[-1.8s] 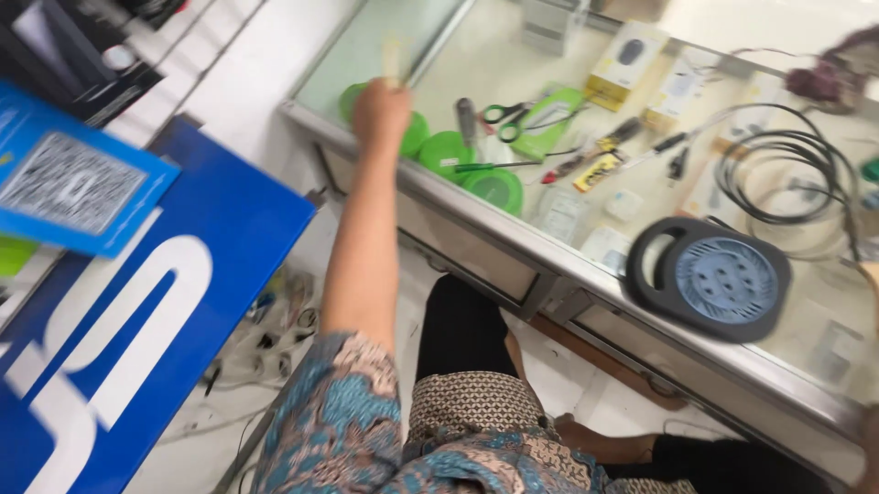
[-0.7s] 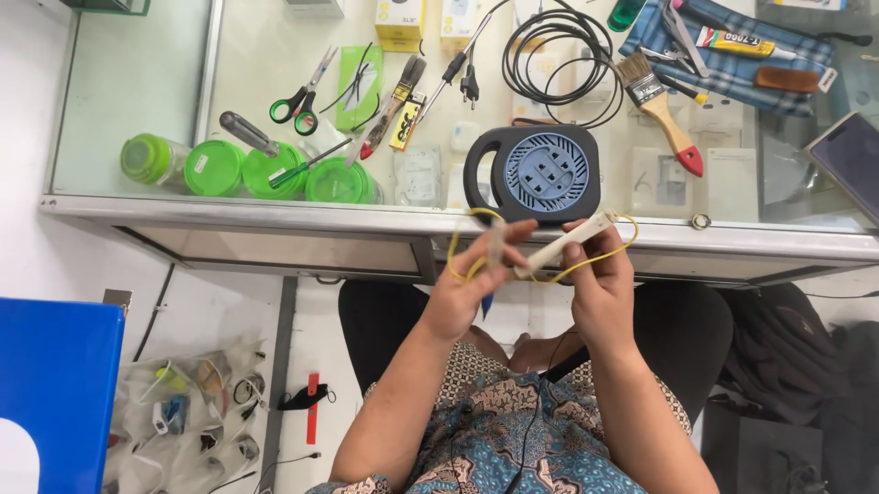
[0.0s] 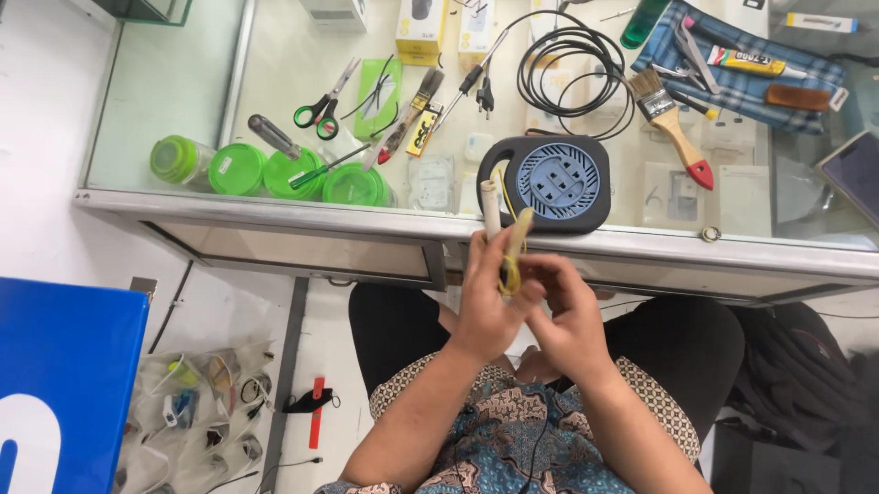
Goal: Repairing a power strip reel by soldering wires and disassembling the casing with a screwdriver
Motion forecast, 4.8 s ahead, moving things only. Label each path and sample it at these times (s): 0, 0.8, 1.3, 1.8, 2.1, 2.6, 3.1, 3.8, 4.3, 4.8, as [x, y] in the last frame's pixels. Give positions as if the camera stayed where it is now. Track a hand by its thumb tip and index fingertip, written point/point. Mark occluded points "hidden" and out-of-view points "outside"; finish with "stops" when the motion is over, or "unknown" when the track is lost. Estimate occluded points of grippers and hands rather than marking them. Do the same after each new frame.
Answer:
two-probe tester with yellow wire: [505, 247] [392, 216] [340, 277] [348, 190] [408, 161] [438, 99] [416, 94] [434, 92] [427, 88] [427, 95]
left hand: [539, 293]/[519, 226] [402, 230]/[346, 190] [331, 256]/[338, 255] [366, 209]/[340, 203] [444, 156]/[426, 154] [479, 106]/[481, 99] [451, 97]/[455, 98] [479, 99]/[477, 93] [481, 93]/[475, 101] [474, 92]/[477, 102]
right hand: [518, 289]/[521, 256] [633, 257]/[651, 261] [877, 326]/[868, 338] unknown

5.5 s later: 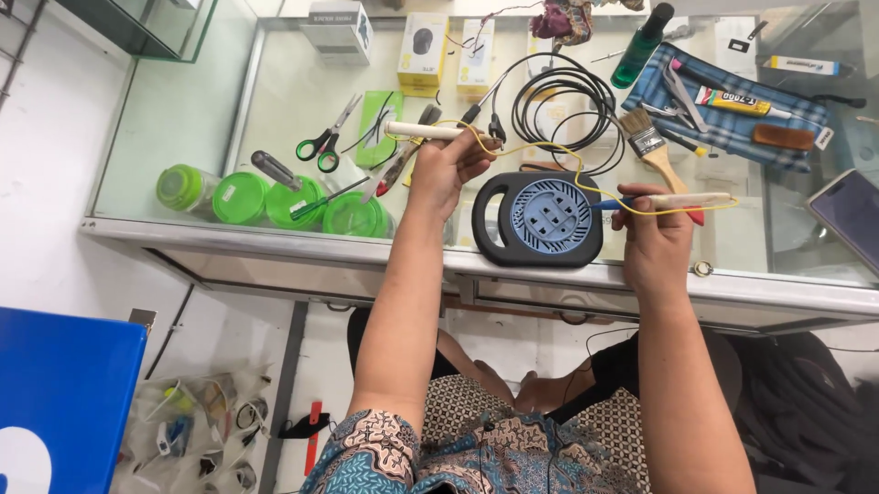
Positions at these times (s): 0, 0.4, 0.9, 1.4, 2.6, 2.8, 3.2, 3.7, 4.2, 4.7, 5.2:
two-probe tester with yellow wire: [426, 132] [427, 132] [434, 128] [437, 124] [436, 126] [436, 126] [437, 126] [438, 127] [442, 123] [467, 111] [473, 119]
left hand: [479, 129]/[483, 134] [478, 132]/[483, 135] [487, 133]/[488, 135] [485, 135]/[488, 137] [482, 135]/[488, 140] [483, 135]/[489, 140] [484, 134]/[490, 139] [484, 135]/[489, 139] [487, 134]/[494, 139] [514, 131]/[506, 140] [506, 130]/[502, 136]
right hand: [642, 196]/[627, 190] [640, 200]/[626, 192] [600, 199]/[594, 185] [582, 189]/[565, 193] [526, 210]/[532, 206] [527, 209]/[533, 204] [530, 207]/[534, 206] [530, 206]/[534, 204] [531, 208]/[535, 204] [534, 208]/[538, 202] [631, 184]/[601, 190]

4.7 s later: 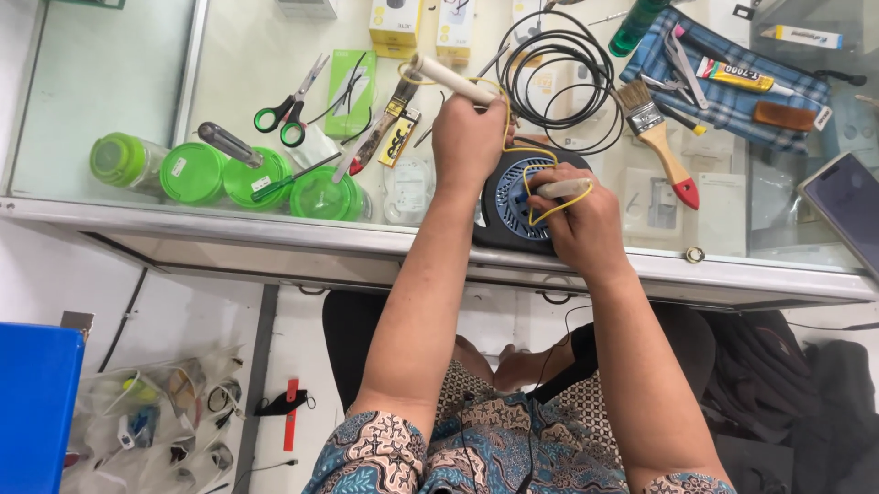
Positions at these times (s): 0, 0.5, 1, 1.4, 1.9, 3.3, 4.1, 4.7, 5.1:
two-probe tester with yellow wire: [455, 81] [462, 90] [465, 91] [466, 91] [465, 91] [440, 87] [458, 116] [469, 117] [475, 113]
left hand: [507, 105]/[497, 115] [498, 104]/[493, 110] [498, 105]/[493, 108] [499, 105]/[494, 108] [499, 104]/[493, 108] [501, 101]/[501, 107] [511, 121]/[517, 117] [518, 125]/[524, 124] [521, 124]/[528, 121]
right hand: [529, 194]/[532, 188] [638, 172]/[603, 177] [619, 192]/[603, 186] [565, 182]/[568, 164] [543, 188]/[545, 176] [558, 189]/[559, 169] [566, 188]/[569, 171] [570, 188]/[582, 170] [559, 184]/[565, 170]

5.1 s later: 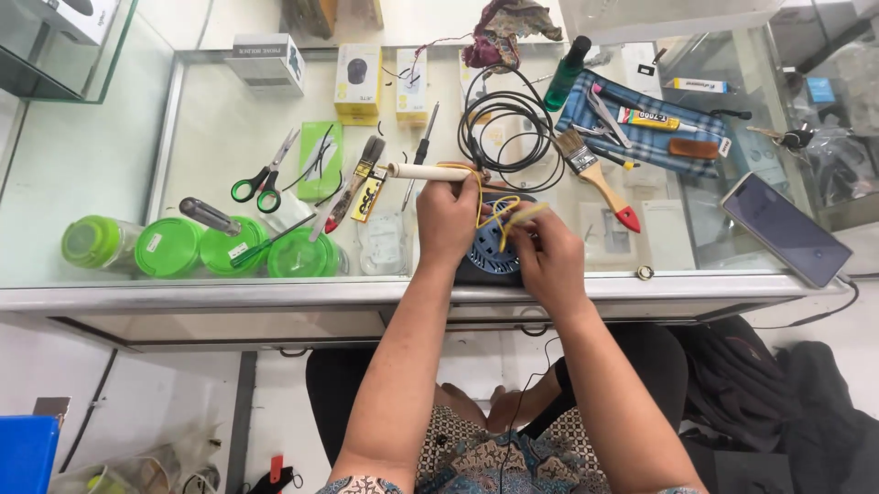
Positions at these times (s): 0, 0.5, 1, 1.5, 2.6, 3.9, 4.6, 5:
right hand: [513, 224]/[516, 212] [509, 216]/[508, 204] [511, 207]/[503, 181] [514, 212]/[514, 198] [517, 233]/[516, 218] [514, 231]/[512, 216] [518, 228]/[515, 210] [502, 205]/[501, 194]

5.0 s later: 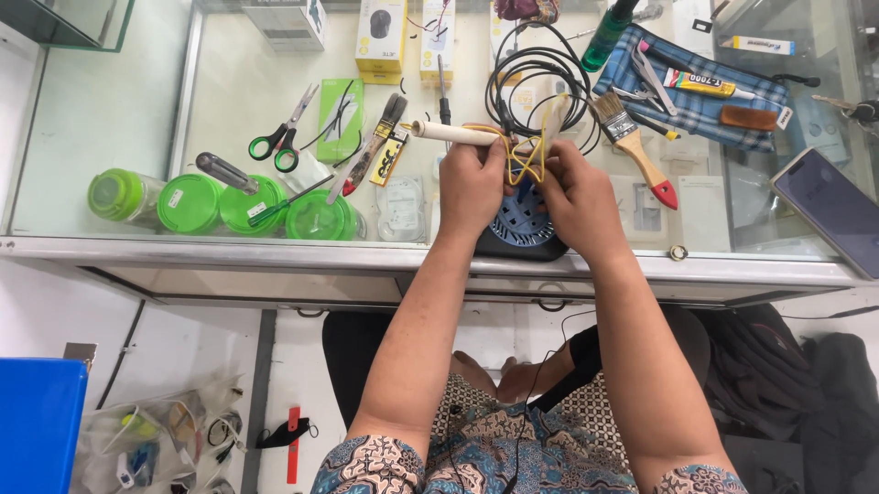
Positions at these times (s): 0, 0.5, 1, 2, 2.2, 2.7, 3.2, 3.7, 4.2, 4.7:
right hand: [531, 170]/[530, 157] [524, 172]/[531, 160] [528, 171]/[531, 157] [569, 162]/[575, 147] [578, 171]/[584, 152] [560, 176]/[560, 155] [561, 176]/[557, 150] [563, 175]/[558, 148] [566, 173]/[564, 149] [538, 211]/[544, 190]

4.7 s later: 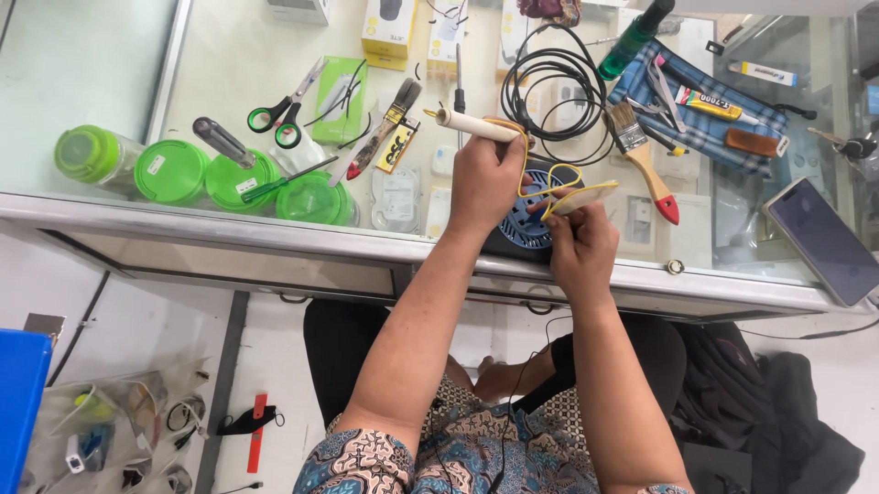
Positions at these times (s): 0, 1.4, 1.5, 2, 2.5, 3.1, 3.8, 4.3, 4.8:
right hand: [550, 214]/[559, 194] [586, 212]/[596, 199] [577, 214]/[588, 201] [560, 216]/[568, 207] [571, 217]/[582, 208] [580, 206]/[591, 195] [573, 207]/[587, 199] [567, 214]/[580, 202] [551, 218]/[562, 209]

